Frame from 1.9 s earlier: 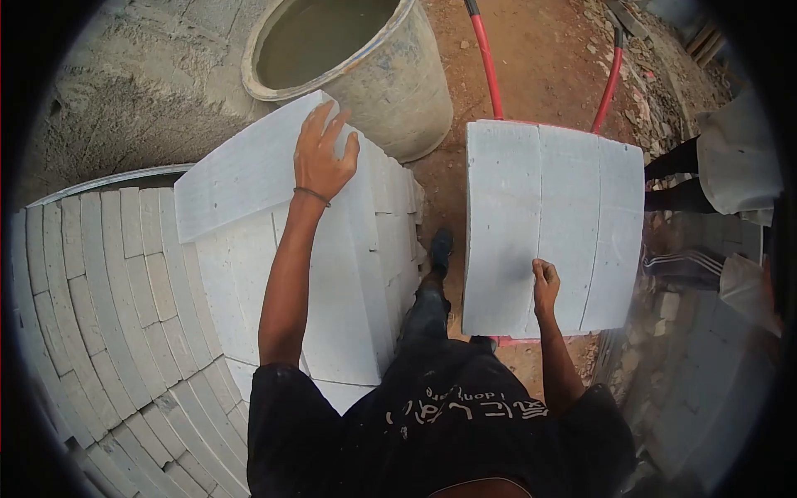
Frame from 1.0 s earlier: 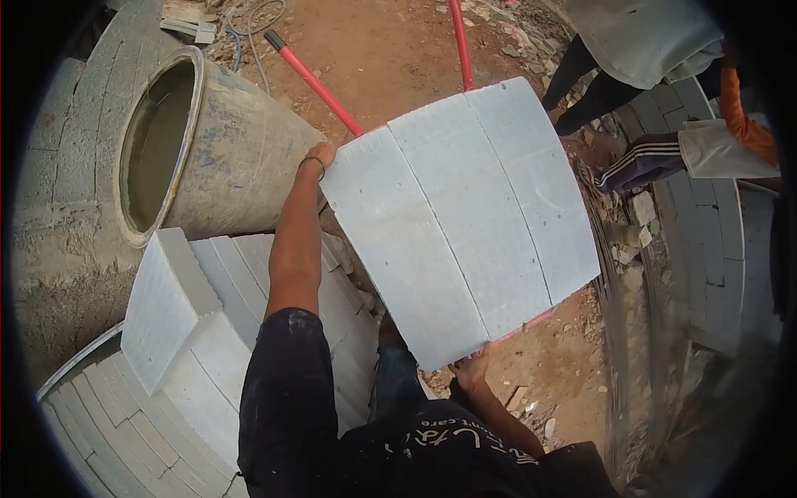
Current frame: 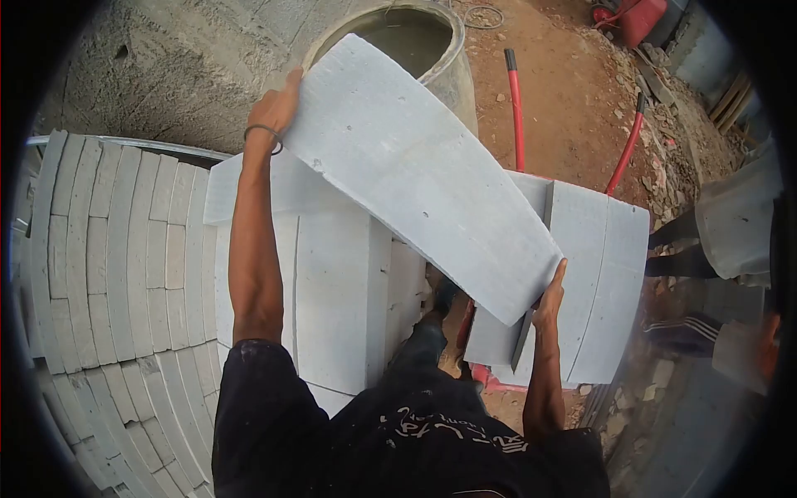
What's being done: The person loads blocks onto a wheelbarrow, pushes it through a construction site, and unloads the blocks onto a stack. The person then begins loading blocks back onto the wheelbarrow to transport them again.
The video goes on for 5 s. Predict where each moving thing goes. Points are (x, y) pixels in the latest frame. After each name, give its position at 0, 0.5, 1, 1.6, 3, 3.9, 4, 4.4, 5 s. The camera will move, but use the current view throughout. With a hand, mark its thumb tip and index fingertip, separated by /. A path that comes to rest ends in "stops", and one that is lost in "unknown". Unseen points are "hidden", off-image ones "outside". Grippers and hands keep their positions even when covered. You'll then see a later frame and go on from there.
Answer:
light grey concrete block: (423, 174) (375, 166) (371, 163) (306, 155) (273, 156) stops
light grey concrete block: (577, 274) (577, 274) (577, 274) (577, 274) (577, 274) (520, 287) (516, 285) (511, 282) (400, 291)
left hand: (301, 77)/(286, 104) (229, 148)/(226, 162) (213, 179)/(212, 179) (211, 220)/(212, 217) (523, 224)/(522, 210) (475, 185)/(471, 192) (469, 180)/(466, 190) (466, 185)/(458, 199) (243, 281)/(270, 283)
right hand: (563, 263)/(540, 273) (532, 158)/(536, 192) (529, 155)/(514, 155) (416, 98)/(417, 108) (557, 320)/(545, 321) (563, 374)/(542, 375) (567, 371)/(547, 375) (574, 365)/(560, 362) (556, 274)/(542, 290)

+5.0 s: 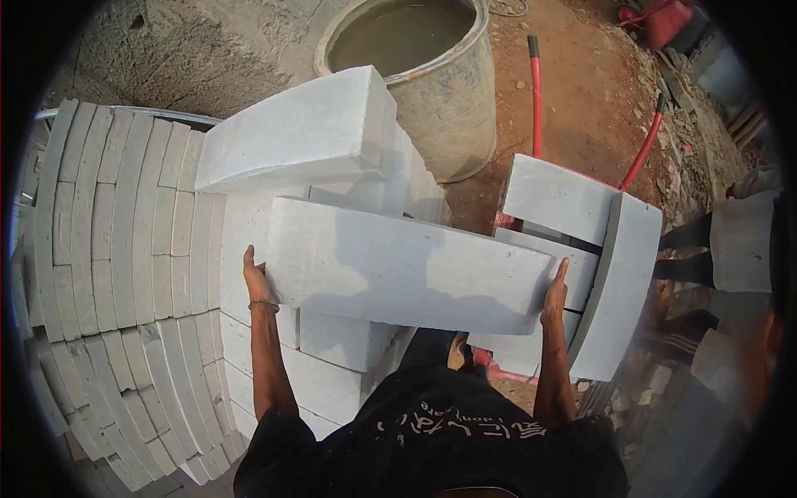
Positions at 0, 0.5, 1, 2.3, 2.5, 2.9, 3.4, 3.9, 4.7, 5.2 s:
light grey concrete block: (408, 266) (371, 238) (345, 229) (254, 208) stops
light grey concrete block: (623, 286) (623, 286) (623, 286) (627, 296) (618, 292) (547, 314) (540, 305) (446, 289) (352, 241) (309, 215)
left hand: (250, 246)/(277, 250) (230, 249)/(232, 245) (215, 253)/(216, 251) (646, 212)/(635, 195) (625, 204)/(612, 191) (459, 243)/(466, 244) (456, 235)/(459, 247) (275, 280)/(316, 292) (202, 277)/(199, 267) (176, 251)/(173, 246)
right hand: (567, 261)/(551, 277) (548, 224)/(536, 235) (502, 217)/(499, 212) (601, 379)/(584, 377) (605, 375)/(586, 374) (597, 371)/(587, 379) (618, 350)/(605, 357) (613, 299)/(609, 294) (546, 237)/(540, 211) (406, 204)/(410, 184)

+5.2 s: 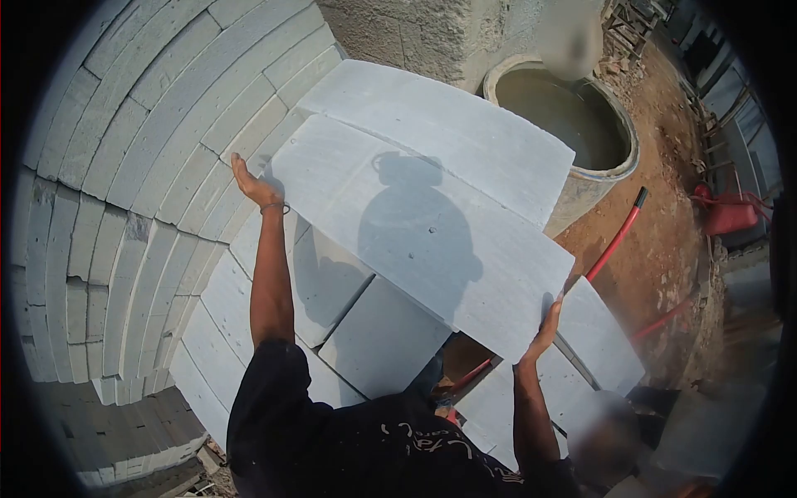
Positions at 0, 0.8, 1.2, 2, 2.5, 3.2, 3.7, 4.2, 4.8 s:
light grey concrete block: (417, 230) (389, 211) (396, 198) stops
light grey concrete block: (496, 411) (496, 411) (496, 411) (495, 422) (494, 422) (434, 382) (436, 369) (339, 312) (333, 306)
left hand: (241, 162)/(235, 152) (247, 173)/(232, 175) (528, 294)/(538, 248) (477, 384)/(474, 386) (470, 375)/(473, 381) (323, 331)/(344, 335) (279, 331)/(273, 319) (223, 343)/(217, 325) (512, 384)/(510, 374)
right hand: (560, 306)/(556, 283) (508, 287)/(524, 246) (536, 366)/(543, 358) (567, 457)/(563, 459) (569, 459)/(563, 458) (563, 442)/(532, 429) (553, 453)/(546, 434) (444, 379)/(447, 360) (564, 432)/(560, 430)

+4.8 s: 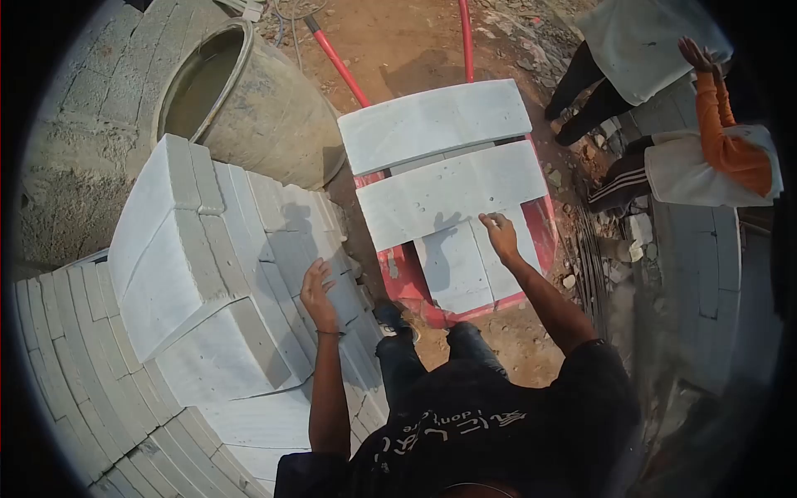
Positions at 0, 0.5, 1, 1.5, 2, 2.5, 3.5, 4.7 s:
light grey concrete block: (455, 193) (458, 190) (442, 209) (379, 281) (252, 362) (245, 372) (184, 394) (184, 394)
left hand: (310, 272)/(318, 263) (389, 229)/(392, 237) (384, 253)/(387, 250) (328, 347)/(321, 334) (187, 430)/(196, 408) (191, 416)/(211, 427) (206, 464)/(200, 457) (335, 108)/(344, 118)
right hand: (481, 216)/(487, 217) (528, 143)/(537, 148) (503, 151)/(522, 153) (503, 205)/(495, 219) (397, 237)/(401, 248) (419, 296)/(404, 252) (291, 334)/(286, 319) (481, 125)/(473, 135)

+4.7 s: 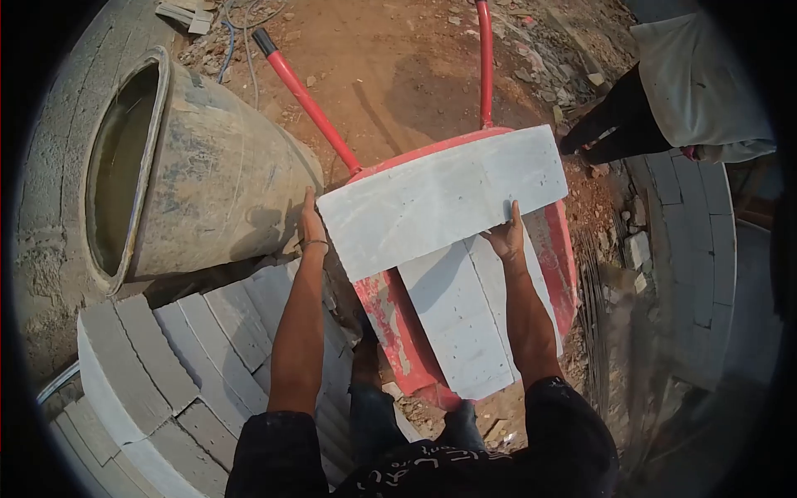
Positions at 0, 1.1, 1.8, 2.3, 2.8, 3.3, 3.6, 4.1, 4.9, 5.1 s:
light grey concrete block: (446, 199) outside outside outside outside (151, 492) outside hidden hidden hidden
light grey concrete block: (458, 311) (458, 311) (458, 311) (458, 311) (458, 311) (458, 311) (458, 311) (458, 311) (446, 306) (445, 324)
left hand: (310, 187)/(324, 194) outside outside outside outside outside outside outside (449, 350)/(439, 342) (451, 366)/(432, 363)
right hand: (518, 203)/(498, 204) outside outside outside outside unknown

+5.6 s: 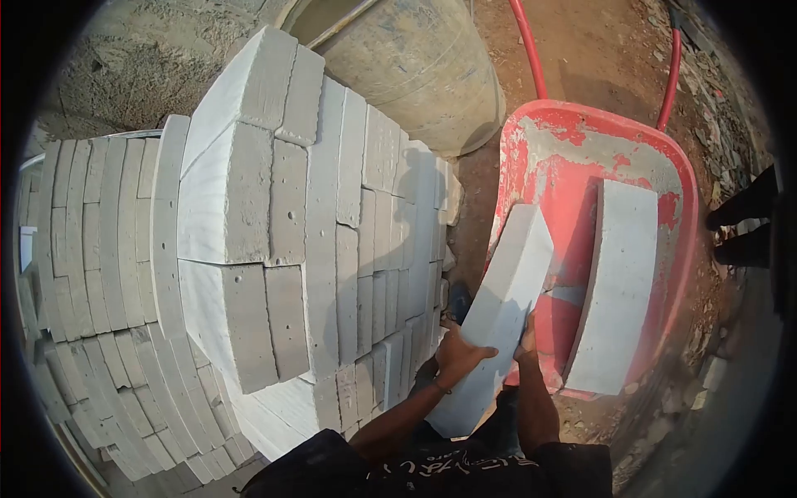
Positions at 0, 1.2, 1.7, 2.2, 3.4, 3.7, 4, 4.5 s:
light grey concrete block: (492, 317) (181, 330) (170, 311) (155, 302) (152, 238) stops
left hand: (493, 350)/(463, 330) (124, 352)/(138, 341) (169, 407)/(180, 386) (160, 406)/(161, 384) (147, 345)/(156, 335) (165, 385)/(168, 369) (158, 433)/(155, 397) (527, 359)/(528, 345)
right hand: (541, 311)/(513, 304) (127, 306)/(154, 268) (123, 289)/(147, 260) (120, 293)/(144, 263) (130, 234)/(145, 203) (125, 259)/(138, 233) (465, 226)/(460, 169) (658, 350)/(654, 348)

